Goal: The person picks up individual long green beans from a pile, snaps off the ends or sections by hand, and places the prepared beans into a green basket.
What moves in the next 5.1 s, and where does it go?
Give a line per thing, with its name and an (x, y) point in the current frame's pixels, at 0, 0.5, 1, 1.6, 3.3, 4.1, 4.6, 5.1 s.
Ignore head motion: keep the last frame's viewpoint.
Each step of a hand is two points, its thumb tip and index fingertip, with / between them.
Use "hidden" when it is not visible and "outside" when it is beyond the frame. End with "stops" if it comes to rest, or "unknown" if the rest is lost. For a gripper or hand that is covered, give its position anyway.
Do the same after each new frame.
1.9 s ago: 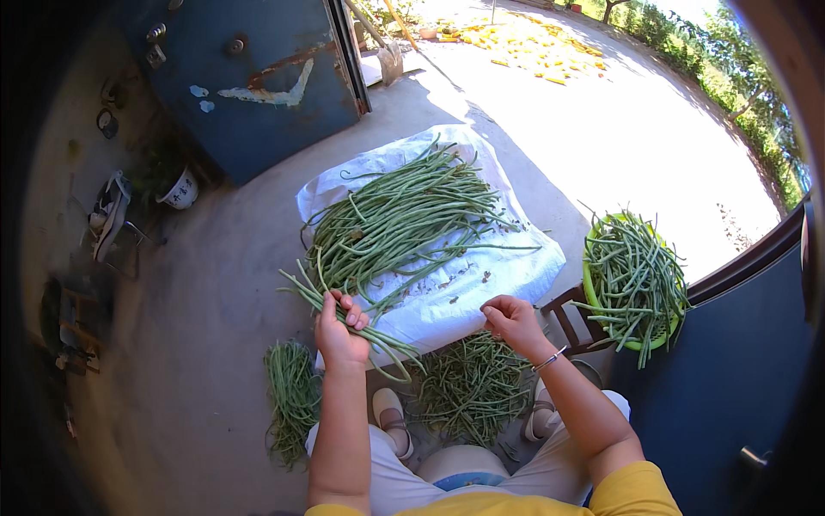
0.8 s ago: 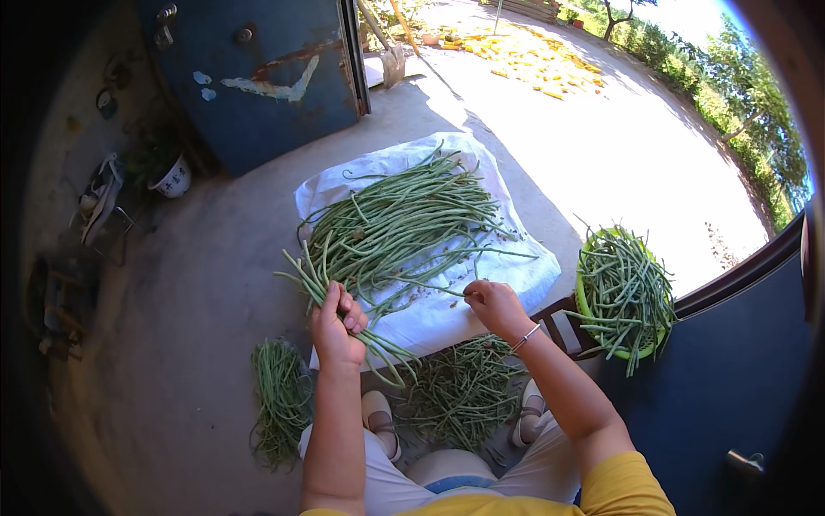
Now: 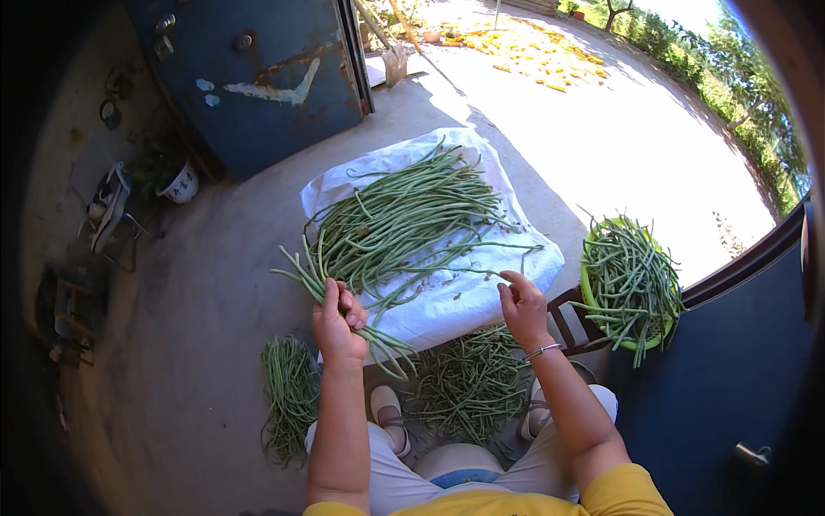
bunch of long green beans: (340, 312) (314, 318) (310, 326) (430, 354) (339, 340) (332, 344) (331, 343) (401, 359)
single long green bean: hidden (387, 311) (500, 329) (463, 361) (423, 350) (426, 349) (417, 352) (414, 302)
left hand: (327, 281)/(340, 288) (301, 285)/(312, 291) (304, 293)/(313, 290) (440, 329)/(447, 327) (324, 308)/(331, 308) (322, 310)/(329, 315) (319, 310)/(326, 314) (418, 346)/(418, 346)
right hand: (502, 287)/(504, 279) (406, 282)/(417, 285) (517, 288)/(518, 278) (490, 389)/(478, 384) (505, 375)/(498, 365) (512, 361)/(507, 368) (501, 373)/(511, 388) (506, 357)/(503, 359)

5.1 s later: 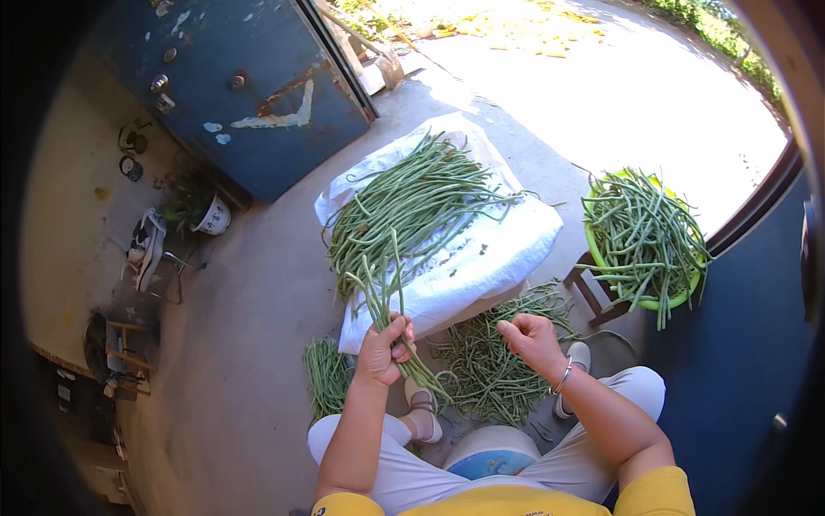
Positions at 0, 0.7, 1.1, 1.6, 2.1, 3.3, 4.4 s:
bunch of long green beans: (393, 338) (437, 351) (430, 346) (437, 349) (364, 333) (359, 315) (408, 324)
single long green bean: hidden hidden hidden hidden hidden (405, 222) (434, 296)
left hand: (407, 324)/(410, 325) (456, 349)/(457, 348) (449, 346)/(447, 343) (455, 348)/(459, 353) (359, 311)/(371, 318) (355, 297)/(368, 301) (413, 295)/(415, 290)
right hand: (503, 329)/(502, 332) (490, 309)/(483, 311) (505, 321)/(509, 318) (531, 295)/(529, 314) (474, 269)/(478, 271) (425, 200)/(429, 199) (477, 319)/(475, 321)

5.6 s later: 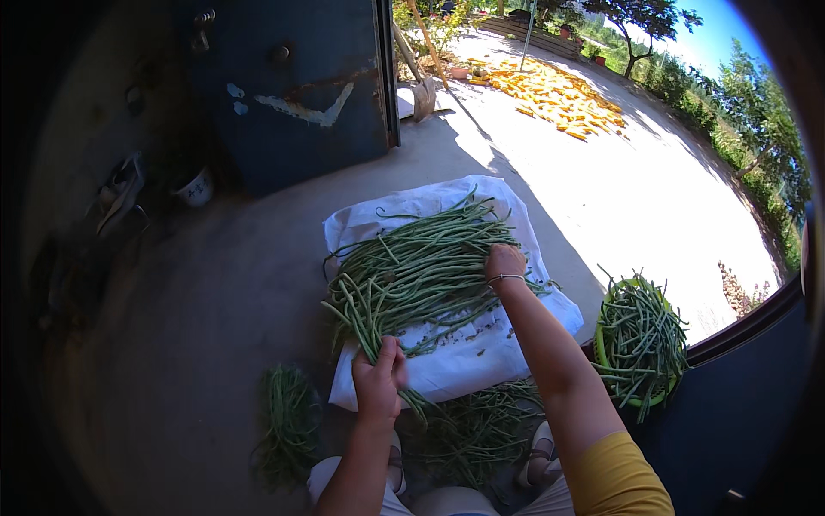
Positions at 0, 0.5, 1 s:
bunch of long green beans: (383, 364) (407, 378) (448, 405)
single long green bean: (458, 280) (489, 318) (484, 399)
left hand: (389, 339)/(395, 342) (419, 354)/(424, 353) (455, 374)/(456, 372)
right hand: (491, 253)/(492, 253) (532, 361)/(527, 347) (512, 448)/(505, 443)

